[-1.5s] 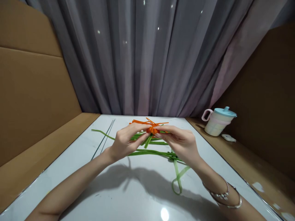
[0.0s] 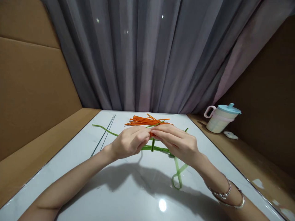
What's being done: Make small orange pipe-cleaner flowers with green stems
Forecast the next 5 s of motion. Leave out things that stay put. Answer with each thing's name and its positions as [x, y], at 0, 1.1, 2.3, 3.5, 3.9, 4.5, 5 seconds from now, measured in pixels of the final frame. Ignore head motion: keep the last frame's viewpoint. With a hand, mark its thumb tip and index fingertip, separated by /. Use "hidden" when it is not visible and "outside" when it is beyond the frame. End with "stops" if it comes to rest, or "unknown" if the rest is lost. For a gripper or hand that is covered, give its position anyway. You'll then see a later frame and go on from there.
orange pipe-cleaner flower with long green stem: [153, 135] [153, 135] [155, 137] [153, 137] [154, 137] [154, 136] [152, 142]
left hand: [148, 138]/[153, 137] [152, 138]/[152, 136] [153, 138]/[154, 140] [152, 137]/[158, 132] [152, 137]/[154, 133] [152, 137]/[154, 135] [151, 138]/[152, 139]
right hand: [160, 137]/[151, 136] [160, 135]/[152, 134] [155, 135]/[156, 140] [160, 132]/[155, 132] [155, 142]/[150, 131] [153, 142]/[150, 130] [151, 146]/[147, 143]

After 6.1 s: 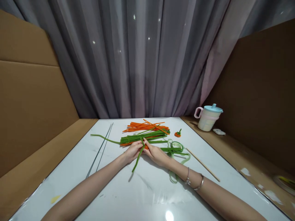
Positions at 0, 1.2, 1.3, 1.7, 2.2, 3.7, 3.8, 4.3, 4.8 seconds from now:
left hand: [148, 144]/[146, 144] [142, 149]/[146, 144] [142, 148]/[146, 145] [143, 150]/[144, 147] [142, 147]/[143, 145] [143, 148]/[141, 145] [144, 149]/[141, 147] [143, 151]/[142, 148] [143, 152]/[146, 153]
right hand: [144, 149]/[142, 139] [146, 153]/[150, 156] [146, 154]/[150, 156] [146, 155]/[149, 157] [147, 151]/[145, 151] [149, 150]/[148, 148] [148, 148]/[146, 149] stops

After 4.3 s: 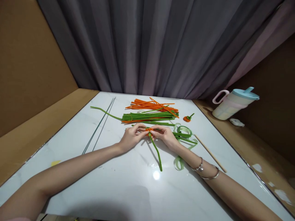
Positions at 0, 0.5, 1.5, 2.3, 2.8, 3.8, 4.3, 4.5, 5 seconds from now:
orange pipe-cleaner flower with long green stem: [149, 132] [149, 133] [149, 133] [149, 134] [148, 133] [154, 132] [155, 131] stops
left hand: [148, 132]/[147, 128] [147, 133]/[151, 134] [147, 130]/[149, 132] [148, 133]/[147, 137] [147, 129]/[147, 136] [154, 136]/[158, 134] [154, 135]/[157, 129] [151, 132]/[155, 126] [150, 132]/[156, 119]
right hand: [151, 132]/[149, 130] [151, 132]/[150, 131] [151, 132]/[150, 131] [150, 133]/[149, 132] [151, 132]/[150, 131] [164, 133]/[156, 130] [165, 133]/[159, 130] [165, 133]/[160, 128] [165, 132]/[161, 127]

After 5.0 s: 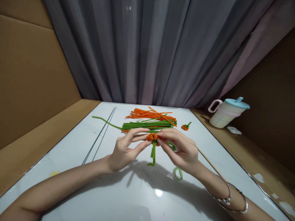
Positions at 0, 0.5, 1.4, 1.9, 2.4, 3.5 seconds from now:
orange pipe-cleaner flower with long green stem: [153, 139] [152, 138] [152, 140] [150, 135] [148, 142] [157, 140]
left hand: [148, 142]/[153, 129] [147, 142]/[155, 139] [150, 142]/[153, 142] [149, 134]/[149, 136] [148, 140]/[147, 142] [155, 137]/[157, 136]
right hand: [161, 141]/[158, 137] [159, 139]/[153, 137] [157, 140]/[157, 136] [158, 137]/[154, 133] [148, 147]/[147, 140] unknown

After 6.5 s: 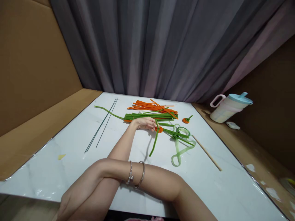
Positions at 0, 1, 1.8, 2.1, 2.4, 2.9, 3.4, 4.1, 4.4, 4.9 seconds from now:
orange pipe-cleaner flower with long green stem: [159, 130] [157, 123] [155, 143] [155, 141] [154, 140] [154, 140] [155, 140] [155, 141] stops
left hand: [157, 128]/[157, 127] [157, 122]/[155, 121] [154, 141]/[152, 141] [153, 139]/[152, 140] [153, 138]/[152, 139] [154, 138]/[151, 139] [154, 138]/[151, 139] [154, 139]/[152, 141] [152, 140]/[153, 140] [152, 142]/[151, 139]

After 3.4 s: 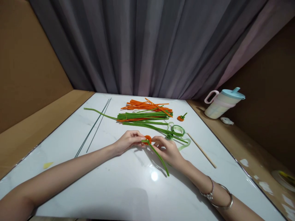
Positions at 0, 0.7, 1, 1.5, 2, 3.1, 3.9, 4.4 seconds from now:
orange pipe-cleaner flower with long green stem: [147, 141] [148, 142] [148, 143] [148, 144] [147, 148] [149, 146] [148, 147] [147, 151]
left hand: [147, 138]/[144, 140] [147, 140]/[145, 142] [145, 141]/[146, 141] [144, 143]/[144, 140] [146, 145]/[144, 144] [147, 144]/[146, 143] [145, 144]/[145, 146] [142, 146]/[143, 150]
right hand: [152, 145]/[151, 142] [152, 146]/[151, 146] [151, 147]/[153, 146] [152, 147]/[153, 146] [150, 151]/[151, 149] [152, 149]/[153, 147] [151, 150]/[152, 148] [150, 152]/[150, 152]

